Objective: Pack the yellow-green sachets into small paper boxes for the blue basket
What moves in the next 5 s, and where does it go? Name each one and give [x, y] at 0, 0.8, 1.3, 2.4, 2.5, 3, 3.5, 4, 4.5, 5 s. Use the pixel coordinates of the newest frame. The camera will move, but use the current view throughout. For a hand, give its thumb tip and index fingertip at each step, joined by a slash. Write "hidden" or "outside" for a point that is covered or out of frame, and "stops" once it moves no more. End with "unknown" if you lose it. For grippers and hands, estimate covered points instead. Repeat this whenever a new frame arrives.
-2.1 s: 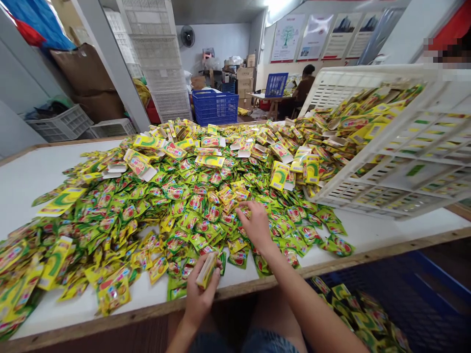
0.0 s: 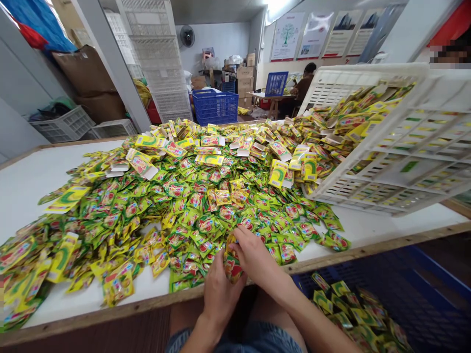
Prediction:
small yellow paper box: [233, 267] [225, 264] [230, 263] [230, 266] [229, 267] [304, 280] hidden hidden hidden hidden
small yellow paper box: [277, 174] [277, 174] [277, 174] [277, 174] [277, 174] [277, 174] [279, 172] [234, 243] [217, 257] [213, 255]
bunch of yellow-green sachets: hidden hidden hidden hidden hidden hidden hidden hidden [241, 197] [249, 225]
left hand: [239, 270]/[227, 249] [233, 265]/[219, 250] [223, 276]/[221, 262] [225, 263]/[227, 259] [224, 263]/[227, 259] [220, 267]/[217, 253] [228, 267]/[231, 262] [226, 268]/[217, 244] [227, 267]/[224, 260] [222, 263]/[219, 254]
right hand: [236, 243]/[231, 246] [228, 263]/[225, 259] [238, 265]/[237, 256] [236, 261]/[233, 257] [239, 262]/[235, 257] [305, 269]/[296, 259] [276, 179]/[286, 176] [240, 258]/[236, 234] [243, 197]/[248, 195] [252, 215]/[251, 215]

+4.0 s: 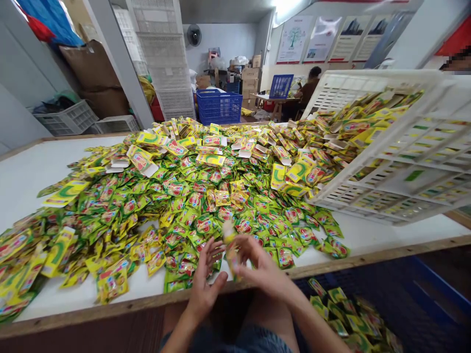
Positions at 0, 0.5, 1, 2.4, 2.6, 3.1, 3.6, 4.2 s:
small yellow paper box: [231, 245] [211, 260] [207, 256] [218, 257] [220, 258] [224, 266] stops
bunch of yellow-green sachets: hidden [240, 199] [247, 227] [242, 254] [244, 255] [236, 245] [230, 245] [227, 255]
left hand: [222, 271]/[214, 246] [223, 270]/[221, 262] [218, 265]/[216, 256] [230, 262]/[229, 256] [230, 264]/[228, 256] [237, 273]/[233, 271] stops
right hand: [236, 261]/[233, 236] [243, 199]/[247, 197] [250, 218]/[250, 217] [237, 254]/[238, 241] [240, 255]/[241, 243] [241, 248]/[237, 249] [236, 246]/[231, 242] [236, 254]/[228, 256]

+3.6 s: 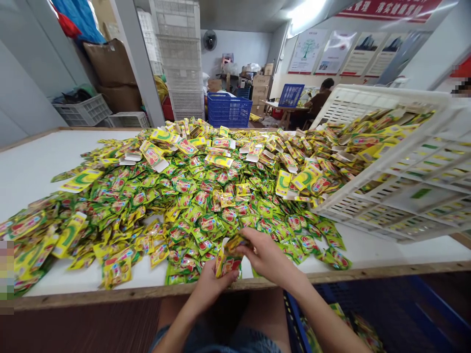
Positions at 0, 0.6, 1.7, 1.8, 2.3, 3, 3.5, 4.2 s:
small yellow paper box: [228, 262] [227, 262] [223, 265] [224, 265] [226, 261] [219, 265] [222, 271] [224, 268]
bunch of yellow-green sachets: [235, 243] [231, 253] hidden hidden hidden hidden hidden hidden
left hand: [239, 271]/[235, 269] [238, 271]/[233, 271] [237, 277]/[233, 274] [236, 274]/[232, 274] [231, 271]/[226, 251] [213, 261]/[211, 247] [218, 267]/[221, 264] [218, 262]/[220, 261]
right hand: [241, 245]/[236, 240] [240, 253]/[232, 253] [223, 258]/[224, 260] [221, 264]/[222, 265] [237, 263]/[238, 251] [232, 263]/[230, 244] [230, 267]/[225, 262] [226, 268]/[222, 260]

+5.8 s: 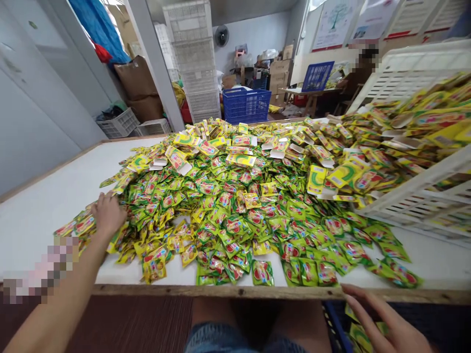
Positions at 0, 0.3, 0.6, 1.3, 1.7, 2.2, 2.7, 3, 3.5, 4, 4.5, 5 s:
small yellow paper box: [120, 186] [179, 199] [257, 282] [248, 268] [250, 272] [246, 265] [244, 267] [243, 266] [242, 261] [240, 264] [251, 266] [251, 271]
bunch of yellow-green sachets: hidden hidden hidden hidden hidden [271, 222] [253, 196] [263, 209] [242, 243] hidden hidden hidden
left hand: [122, 205]/[123, 197] [165, 210]/[164, 196] [251, 285]/[252, 257] [252, 270]/[252, 260] [255, 274]/[257, 264] [250, 262]/[249, 250] [249, 264]/[249, 253] [251, 264]/[250, 258] [255, 265]/[250, 260] [255, 269]/[252, 262] [251, 269]/[235, 248] [240, 266]/[237, 252]

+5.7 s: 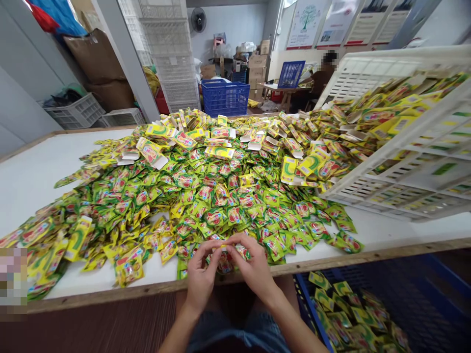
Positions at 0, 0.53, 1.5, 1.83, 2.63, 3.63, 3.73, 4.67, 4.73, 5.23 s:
small yellow paper box: [224, 258] [266, 264] hidden hidden hidden hidden hidden hidden hidden hidden
small yellow paper box: hidden hidden [239, 222] [195, 260] [208, 259] [209, 257] [211, 257] [229, 254] [233, 253] [233, 256]
bunch of yellow-green sachets: hidden hidden hidden hidden [224, 193] [292, 207] [291, 227] [274, 246] [268, 243] [242, 240]
left hand: [220, 251]/[221, 246] [216, 255]/[211, 239] [223, 259]/[207, 233] [211, 255]/[206, 244] [223, 260]/[217, 243] [225, 258]/[217, 243] [225, 259]/[220, 246] [242, 258]/[235, 247] [244, 259]/[239, 250] [247, 261]/[243, 253]
right hand: [230, 247]/[226, 247] [273, 255]/[264, 253] [256, 237]/[245, 226] [232, 239]/[229, 239] [226, 192]/[225, 190] [284, 206]/[283, 211] [289, 225]/[290, 230] [273, 246]/[269, 246] [266, 244]/[263, 243] [245, 241]/[239, 245]

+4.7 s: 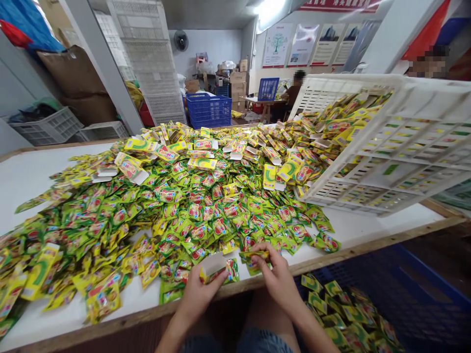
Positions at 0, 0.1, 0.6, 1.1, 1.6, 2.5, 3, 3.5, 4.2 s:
bunch of yellow-green sachets: [255, 255] [248, 253] [223, 252] [229, 263] [222, 295] [216, 260] [213, 261] hidden hidden
left hand: [225, 271]/[219, 260] [228, 272]/[223, 263] [230, 274]/[227, 266] [227, 274]/[228, 264] [228, 277]/[232, 266] [232, 278]/[227, 271] [229, 279]/[227, 270] [231, 283]/[227, 263] [214, 275]/[214, 265]
right hand: [254, 255]/[251, 255] [247, 254]/[244, 253] [226, 254]/[220, 258] [228, 262]/[225, 261] [219, 289]/[216, 287] [225, 257]/[219, 261] [220, 264]/[207, 258] [217, 279]/[219, 281] [225, 269]/[221, 262]

